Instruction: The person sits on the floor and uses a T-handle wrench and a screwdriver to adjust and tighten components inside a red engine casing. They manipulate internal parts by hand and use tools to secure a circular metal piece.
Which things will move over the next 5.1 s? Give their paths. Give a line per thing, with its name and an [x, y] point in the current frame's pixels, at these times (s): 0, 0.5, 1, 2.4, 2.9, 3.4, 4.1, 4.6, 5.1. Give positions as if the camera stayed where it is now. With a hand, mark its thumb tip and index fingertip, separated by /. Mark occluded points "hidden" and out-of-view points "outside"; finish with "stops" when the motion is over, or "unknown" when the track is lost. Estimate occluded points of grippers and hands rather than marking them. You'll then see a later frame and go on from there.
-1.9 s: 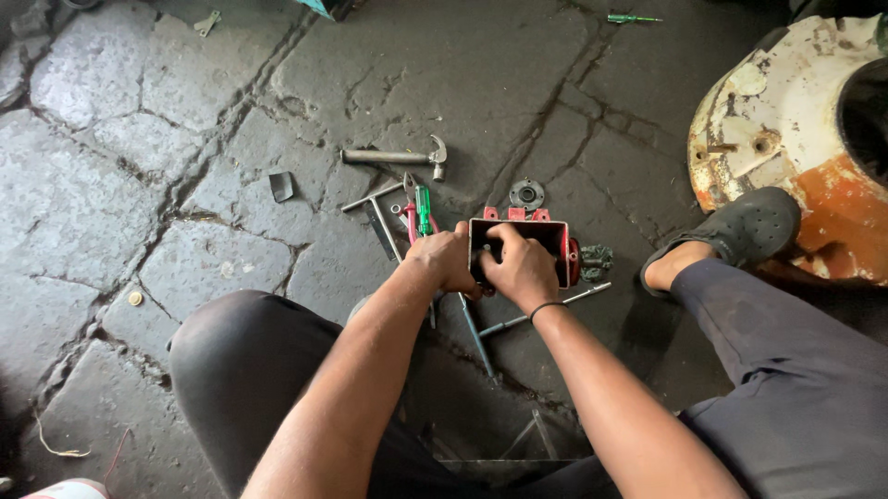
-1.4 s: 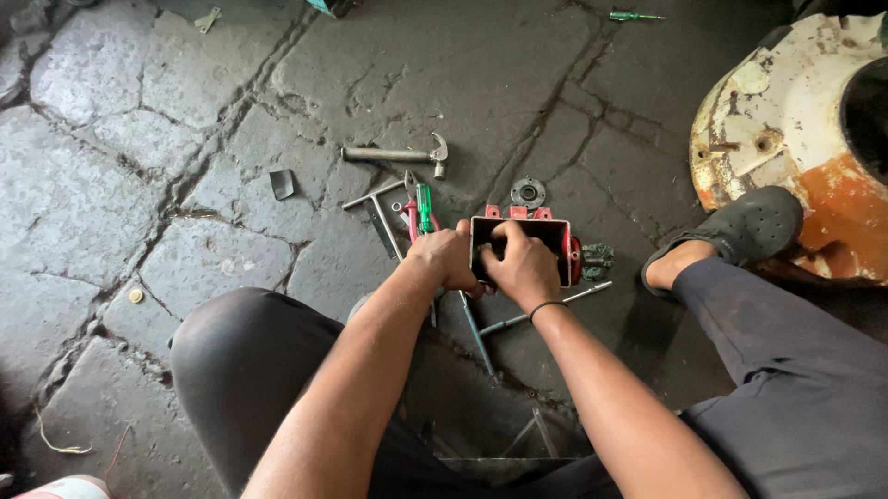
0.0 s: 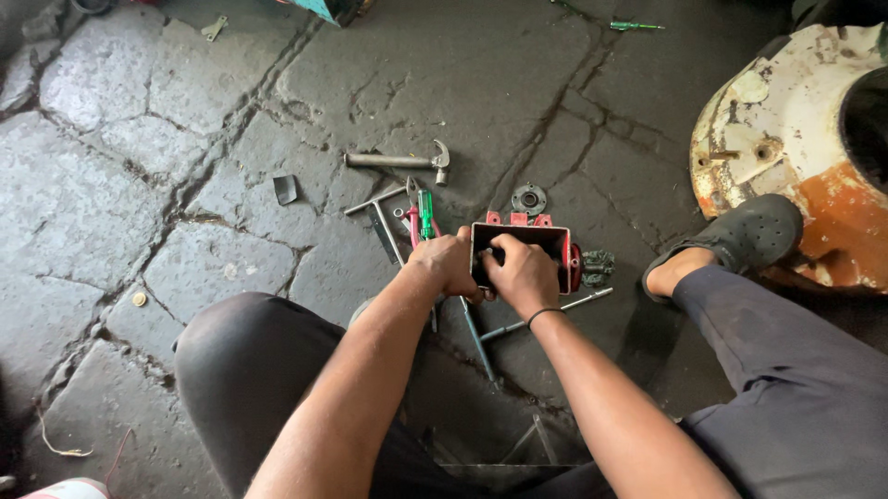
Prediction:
red engine casing: [523, 255] [518, 255] [509, 253] [504, 262] stops
small metal nut: [490, 252] [568, 242] [637, 233] hidden hidden hidden hidden hidden hidden
left hand: [477, 304]/[459, 243] [475, 303]/[454, 243] [472, 302]/[460, 240] [468, 310]/[454, 248] [468, 310]/[442, 251] [461, 309]/[446, 253] stops
right hand: [482, 252]/[491, 241] [486, 234]/[492, 232] [641, 213]/[637, 220] [616, 223]/[617, 222] [472, 278]/[478, 248] [479, 271]/[474, 256] [462, 258]/[477, 255] [465, 261]/[480, 266] [472, 257]/[482, 258]

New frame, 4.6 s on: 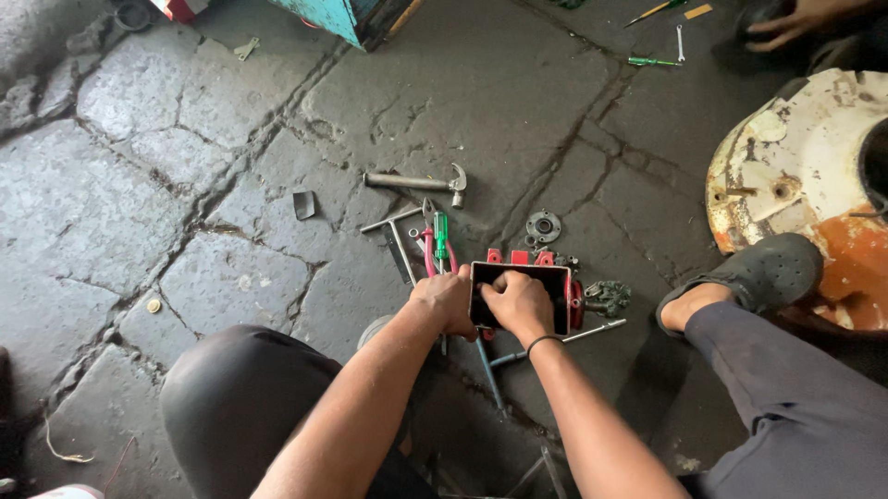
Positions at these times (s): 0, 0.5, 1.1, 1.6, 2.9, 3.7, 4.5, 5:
red engine casing: [523, 294] [524, 291] [521, 294] [509, 298] [506, 287] [514, 297] [516, 300] [509, 294]
small metal nut: hidden [482, 294] [646, 261] hidden hidden hidden hidden hidden
left hand: [473, 341]/[461, 279] [475, 339]/[461, 277] [471, 338]/[463, 273] [475, 338]/[463, 272] [469, 332]/[458, 267] [471, 335]/[458, 268] [469, 334]/[462, 274] [458, 333]/[454, 262]
right hand: [483, 287]/[498, 292] [491, 285]/[500, 285] [658, 262]/[657, 269] [592, 310]/[597, 302] [597, 281]/[583, 287] [597, 238]/[560, 254] [615, 245]/[583, 258] [612, 298]/[587, 303]

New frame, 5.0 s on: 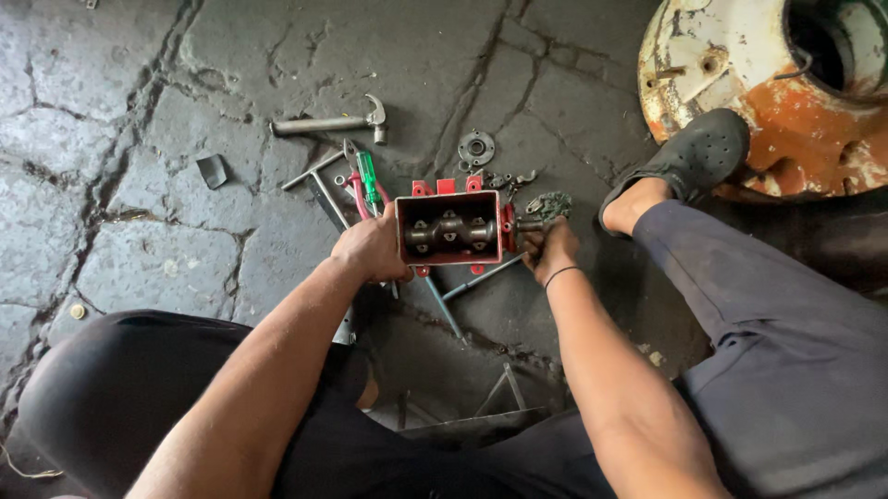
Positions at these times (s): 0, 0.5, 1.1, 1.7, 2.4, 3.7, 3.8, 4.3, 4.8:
red engine casing: [451, 227] [456, 231] [448, 219] [447, 216] [446, 214] [429, 235] [432, 233] [436, 230] [430, 233]
left hand: [405, 277]/[389, 205] [417, 283]/[392, 215] [418, 277]/[405, 217] [413, 274]/[400, 212] [413, 272]/[386, 211] [381, 195]/[412, 222] [384, 188]/[414, 213] [428, 191]/[449, 209] [435, 198]/[412, 214]
right hand: [563, 214]/[540, 224] [542, 217]/[530, 226] [517, 198]/[513, 215] [513, 195]/[524, 200] [512, 194]/[516, 206] [485, 184]/[504, 204] [481, 183]/[502, 203] [421, 210]/[449, 226] [420, 230]/[447, 231]

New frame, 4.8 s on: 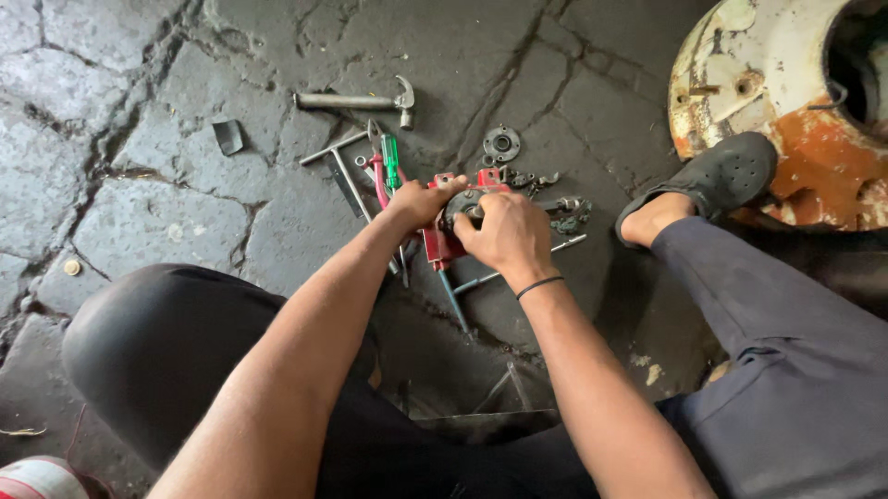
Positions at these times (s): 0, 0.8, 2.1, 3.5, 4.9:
red engine casing: [462, 219] [465, 212] [462, 224] [470, 231] [489, 259]
left hand: [469, 185]/[441, 200] [451, 211]/[446, 180] [423, 207]/[422, 172] [435, 238]/[423, 200] [443, 279]/[444, 241]
right hand: [459, 213]/[485, 217] [472, 202]/[491, 197] [493, 204]/[502, 195] [502, 204]/[503, 184] [543, 189]/[541, 198]

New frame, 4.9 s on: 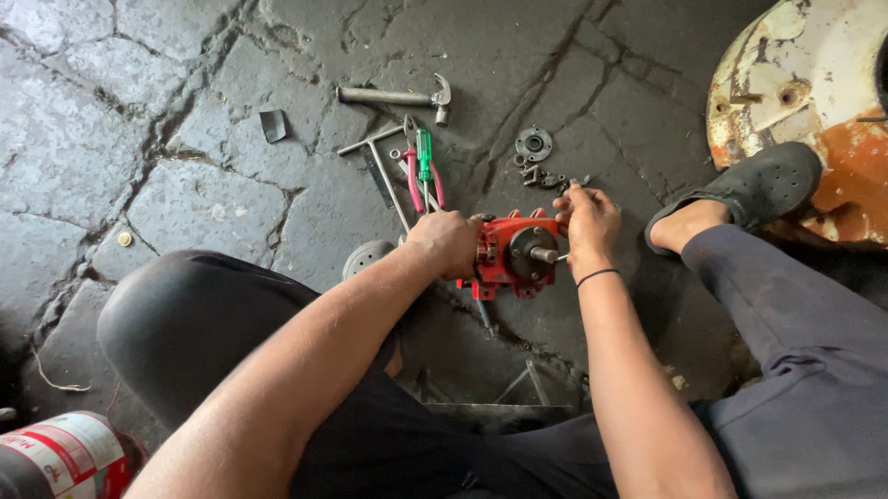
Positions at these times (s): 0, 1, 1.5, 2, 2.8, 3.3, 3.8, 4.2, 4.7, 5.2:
red engine casing: [512, 254] [499, 230] [501, 239] [503, 244] [492, 238] [488, 232] [505, 230] stops
large green-handled screwdriver: [425, 159] [425, 159] [425, 159] [425, 159] [425, 159] [410, 132] [579, 28] [787, 135] [708, 175] [607, 197]
left hand: [465, 271]/[467, 233] [455, 258]/[454, 212] [455, 261]/[453, 219] [455, 258]/[456, 221] [458, 225]/[457, 219] [465, 223]/[463, 229] [465, 232]/[464, 209] [461, 249]/[458, 213] [456, 238]/[451, 217] [464, 244]/[456, 213]
right hand: [572, 184]/[569, 194] [569, 202]/[564, 208] [560, 234]/[554, 229] [522, 280]/[517, 280] [439, 124]/[440, 114] [410, 161]/[409, 136] [559, 110]/[590, 59] [773, 87]/[812, 47] [819, 77]/[757, 164] [679, 111]/[646, 191]

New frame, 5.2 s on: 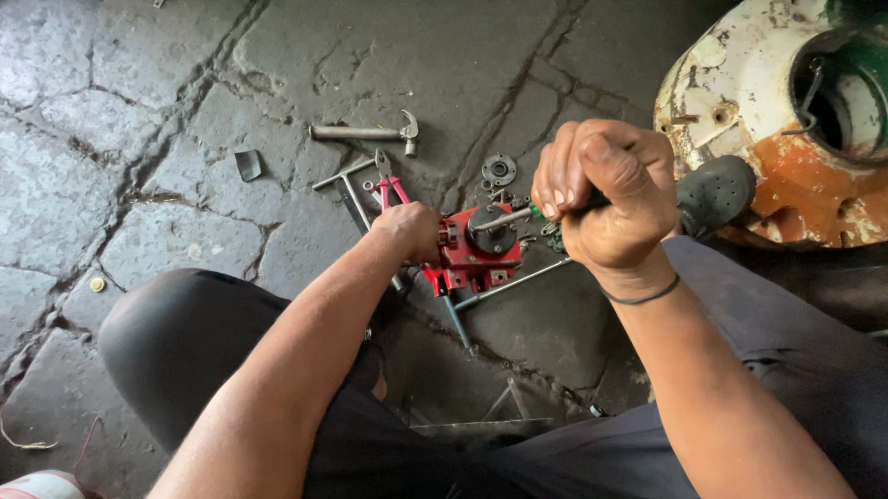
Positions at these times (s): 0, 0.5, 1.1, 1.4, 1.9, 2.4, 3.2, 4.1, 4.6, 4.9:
large green-handled screwdriver: [544, 209] [547, 198] [529, 210] [542, 186] [525, 208] [529, 182] [531, 184] [534, 165] [537, 161] [532, 172]
right hand: [606, 141]/[590, 210] [607, 113]/[590, 189] [562, 153]/[553, 215] [599, 79]/[570, 140] [537, 138]/[559, 186] [569, 90]/[557, 150] [546, 107]/[539, 164] [593, 66]/[565, 118] [599, 49]/[570, 101] [560, 65]/[566, 139]

